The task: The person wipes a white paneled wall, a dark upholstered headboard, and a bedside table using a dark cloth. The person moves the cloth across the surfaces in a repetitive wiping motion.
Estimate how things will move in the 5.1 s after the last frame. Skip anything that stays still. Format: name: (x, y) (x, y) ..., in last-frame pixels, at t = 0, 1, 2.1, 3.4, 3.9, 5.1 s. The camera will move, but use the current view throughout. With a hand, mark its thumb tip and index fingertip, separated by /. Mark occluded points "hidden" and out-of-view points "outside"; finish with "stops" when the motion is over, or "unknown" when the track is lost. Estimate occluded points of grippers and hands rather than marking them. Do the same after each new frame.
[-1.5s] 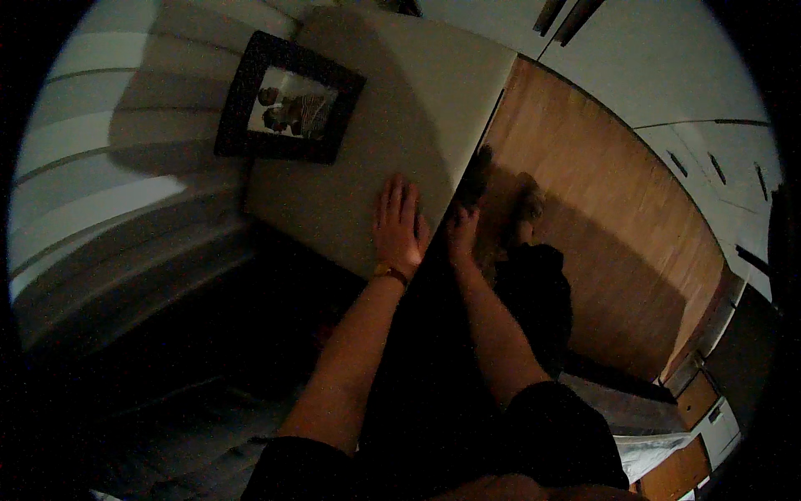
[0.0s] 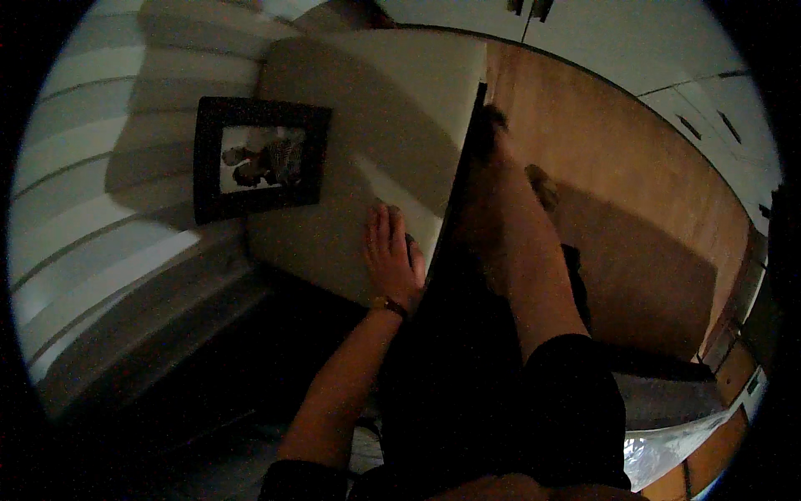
dark cleaning cloth: (486, 129) hidden (473, 208) (322, 117) (299, 182) (327, 61)
left hand: (412, 243)/(397, 211) (431, 231)/(418, 202) (464, 192)/(465, 174) (318, 124)/(304, 123) (306, 184)/(297, 190) (341, 68)/(329, 57)
right hand: (491, 120)/(483, 115) (464, 232)/(467, 225) (472, 229)/(466, 219) (415, 149)/(424, 121) (411, 150)/(419, 118) (423, 154)/(429, 125)

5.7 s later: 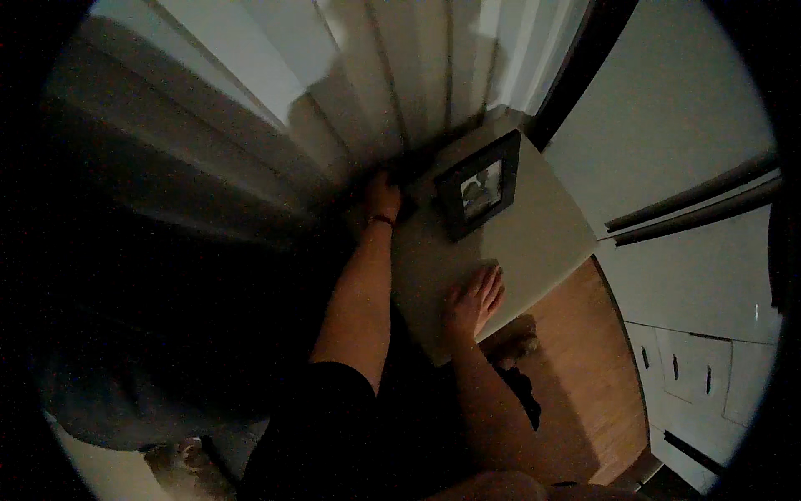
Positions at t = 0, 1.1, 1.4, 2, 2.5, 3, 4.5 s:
dark cleaning cloth: (396, 188) (504, 327) (540, 275) (509, 241) (555, 172) (580, 213) (554, 295)
left hand: (398, 185)/(391, 170) (492, 340)/(500, 323) (451, 298)/(449, 274) (445, 305)/(440, 278) (445, 307)/(442, 280) (449, 307)/(446, 279) (463, 288)/(458, 259)
right hand: (461, 285)/(487, 269) (494, 351)/(514, 326) (531, 274)/(554, 253) (500, 274)/(502, 250) (543, 177)/(555, 157) (581, 214)/(590, 195) (544, 282)/(566, 280)

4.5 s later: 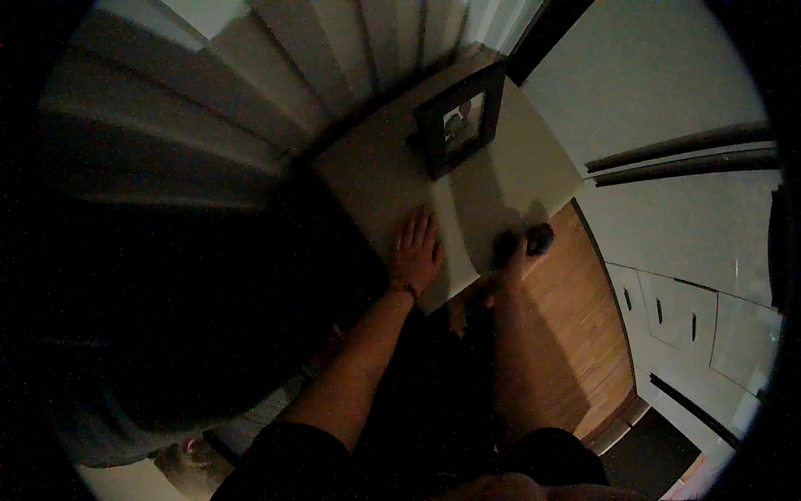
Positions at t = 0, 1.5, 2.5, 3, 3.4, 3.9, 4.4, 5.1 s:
dark cleaning cloth: (527, 243) (516, 259) (508, 207) (432, 269) (348, 248) (157, 50) (331, 206) (245, 106)
left hand: (433, 245)/(425, 218) (441, 235)/(432, 207) (450, 224)/(445, 202) (441, 288)/(426, 256) (350, 290)/(252, 270) (223, 33)/(231, 19) (359, 214)/(380, 188) (299, 147)/(288, 129)
right hand: (515, 231)/(538, 227) (501, 264)/(527, 246) (483, 228)/(496, 205) (452, 277)/(437, 256) (437, 330)/(428, 294) (384, 308)/(378, 281) (372, 297)/(367, 289) (377, 312)/(373, 302)

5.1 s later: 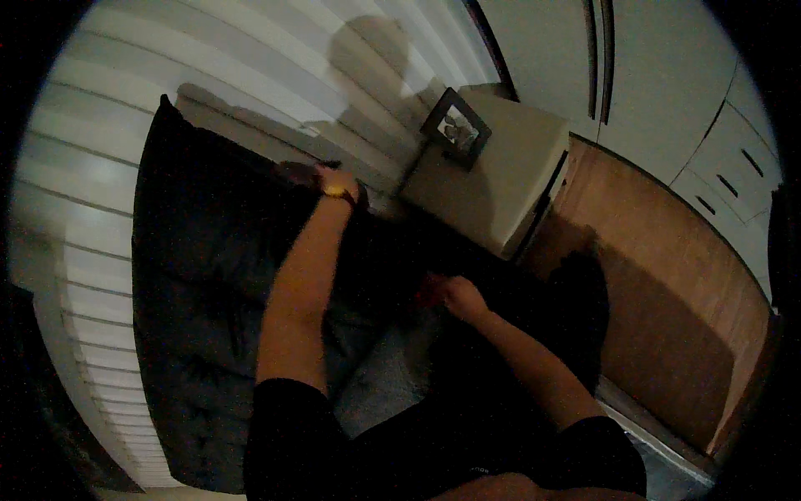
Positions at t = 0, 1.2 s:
dark cleaning cloth: (313, 177) (302, 160)
left hand: (351, 190)/(344, 185) (331, 172)/(322, 160)
right hand: (443, 296)/(438, 289) (478, 307)/(474, 295)

